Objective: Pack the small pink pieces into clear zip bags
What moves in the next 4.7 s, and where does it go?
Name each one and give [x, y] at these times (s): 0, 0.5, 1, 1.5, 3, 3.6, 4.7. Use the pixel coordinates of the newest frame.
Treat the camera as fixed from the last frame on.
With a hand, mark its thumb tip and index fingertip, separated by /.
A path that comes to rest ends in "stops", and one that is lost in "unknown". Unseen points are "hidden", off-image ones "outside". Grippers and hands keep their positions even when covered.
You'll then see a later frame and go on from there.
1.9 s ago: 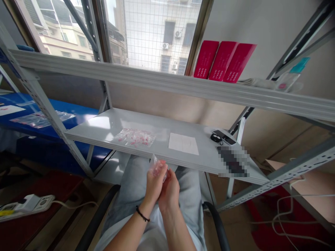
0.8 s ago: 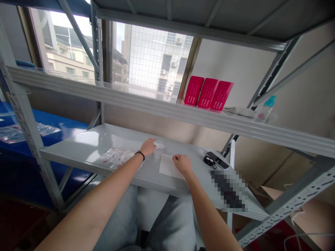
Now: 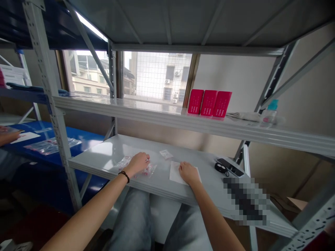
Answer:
small clear zip bag: [150, 169] [149, 169] [147, 168] [155, 184] [158, 237] [158, 238] [150, 204]
left hand: [150, 161]/[150, 160] [148, 166]/[149, 170] [146, 159]/[148, 160] [153, 175]/[153, 176] [158, 227]/[158, 240] [152, 233]/[154, 241] [157, 200]/[159, 201]
right hand: [181, 166]/[181, 168] [182, 165]/[182, 168] [188, 158]/[187, 164] [173, 182]/[169, 178] [157, 233]/[158, 243] [167, 240]/[161, 243] [164, 214]/[161, 215]

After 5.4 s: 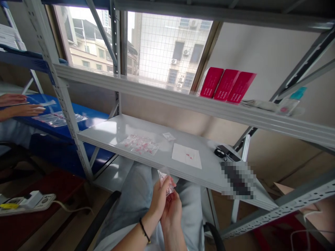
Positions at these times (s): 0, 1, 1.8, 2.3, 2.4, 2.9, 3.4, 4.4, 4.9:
small clear zip bag: [166, 181] [163, 134] stops
small clear zip bag: hidden [154, 146] [160, 161] [163, 181] [165, 187] [164, 193] [164, 194] [166, 190] [154, 181]
left hand: [170, 177]/[171, 180] [155, 141]/[155, 142] [160, 159]/[161, 161] [157, 175]/[157, 172] [161, 182]/[162, 184] [163, 186]/[163, 194] [163, 189]/[164, 196] [166, 188]/[165, 199] [159, 179]/[163, 178]
right hand: [170, 189]/[166, 188] [186, 147]/[185, 152] [187, 145]/[184, 143] [170, 181]/[171, 189] [167, 185]/[168, 193] [162, 190]/[160, 197] [163, 191]/[162, 198] [169, 195]/[162, 191] [156, 189]/[154, 185]

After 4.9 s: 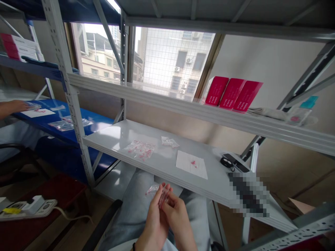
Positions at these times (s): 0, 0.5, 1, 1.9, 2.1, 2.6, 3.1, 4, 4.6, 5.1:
small clear zip bag: [158, 191] [159, 197] [167, 183] [156, 139] stops
small clear zip bag: hidden hidden hidden hidden hidden [152, 150] [167, 180] [165, 203] [164, 203] [165, 206]
left hand: [163, 188]/[166, 187] [169, 195]/[167, 192] [170, 180]/[171, 180] [156, 149]/[153, 148] [153, 152]/[153, 153] [156, 142]/[158, 144] [163, 175]/[165, 180] [169, 199]/[168, 210] [165, 198]/[166, 203] [162, 201]/[164, 207]
right hand: [159, 200]/[158, 195] [168, 201]/[162, 198] [180, 195]/[179, 208] [192, 155]/[191, 158] [192, 155]/[191, 157] [192, 155]/[191, 158] [186, 167]/[181, 170] [161, 206]/[163, 214] [166, 201]/[163, 208] [167, 204]/[165, 209]

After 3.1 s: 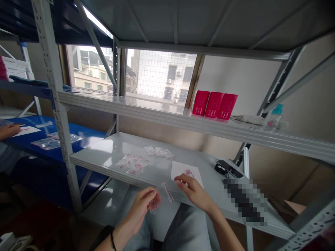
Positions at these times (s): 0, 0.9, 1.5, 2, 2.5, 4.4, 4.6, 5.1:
small clear zip bag: [161, 195] [161, 223] [160, 222] [161, 226] [161, 229] [158, 198] [157, 159] [148, 151]
left hand: [157, 190]/[159, 195] [164, 218]/[164, 231] [161, 216]/[162, 222] [158, 221]/[160, 227] [156, 226]/[158, 234] [156, 194]/[159, 193] [158, 157]/[159, 159] [143, 153]/[143, 149]
right hand: [179, 179]/[175, 182] [156, 227]/[159, 237] [161, 220]/[159, 229] [163, 223]/[161, 230] [168, 231]/[163, 236] [169, 215]/[165, 223] [188, 199]/[190, 212] [189, 162]/[189, 168]

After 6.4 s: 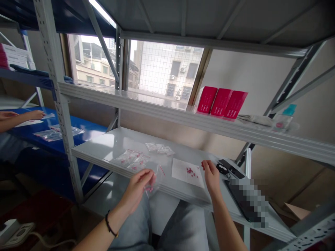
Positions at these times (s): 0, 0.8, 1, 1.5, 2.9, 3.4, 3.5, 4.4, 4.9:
small clear zip bag: [154, 178] [162, 214] [164, 219] [162, 224] [161, 205] [155, 206] [158, 207] [152, 145] hidden
left hand: [153, 172]/[155, 175] [157, 206]/[159, 207] [168, 221]/[168, 222] [164, 214]/[165, 221] [164, 202]/[168, 203] [166, 207]/[163, 204] [167, 207]/[164, 204] [153, 141]/[149, 141] [147, 166]/[145, 164]
right hand: [205, 161]/[203, 166] [169, 216]/[169, 226] [165, 218]/[166, 226] [163, 218]/[162, 226] [161, 214]/[159, 208] [168, 211]/[162, 209] [167, 211]/[160, 209] [202, 163]/[205, 172] [188, 162]/[187, 166]

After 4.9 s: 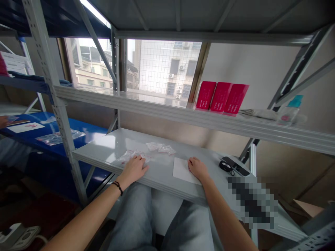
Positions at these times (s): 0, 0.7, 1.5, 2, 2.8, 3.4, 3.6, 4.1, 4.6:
small clear zip bag: [143, 161] [142, 162] [162, 215] [163, 222] [162, 227] [159, 211] [147, 211] [157, 208] [156, 148]
left hand: [147, 166]/[145, 164] [146, 151]/[148, 153] [157, 205]/[158, 204] [164, 218]/[164, 227] [158, 225]/[157, 236] [159, 207]/[165, 204] [154, 203]/[155, 203] [163, 210]/[164, 208] [157, 145]/[156, 147]
right hand: [189, 160]/[189, 165] [202, 152]/[198, 154] [170, 214]/[169, 225] [160, 222]/[161, 232] [168, 229]/[163, 236] [158, 215]/[156, 209] [160, 213]/[158, 216] [164, 219]/[160, 215] [183, 199]/[183, 211]

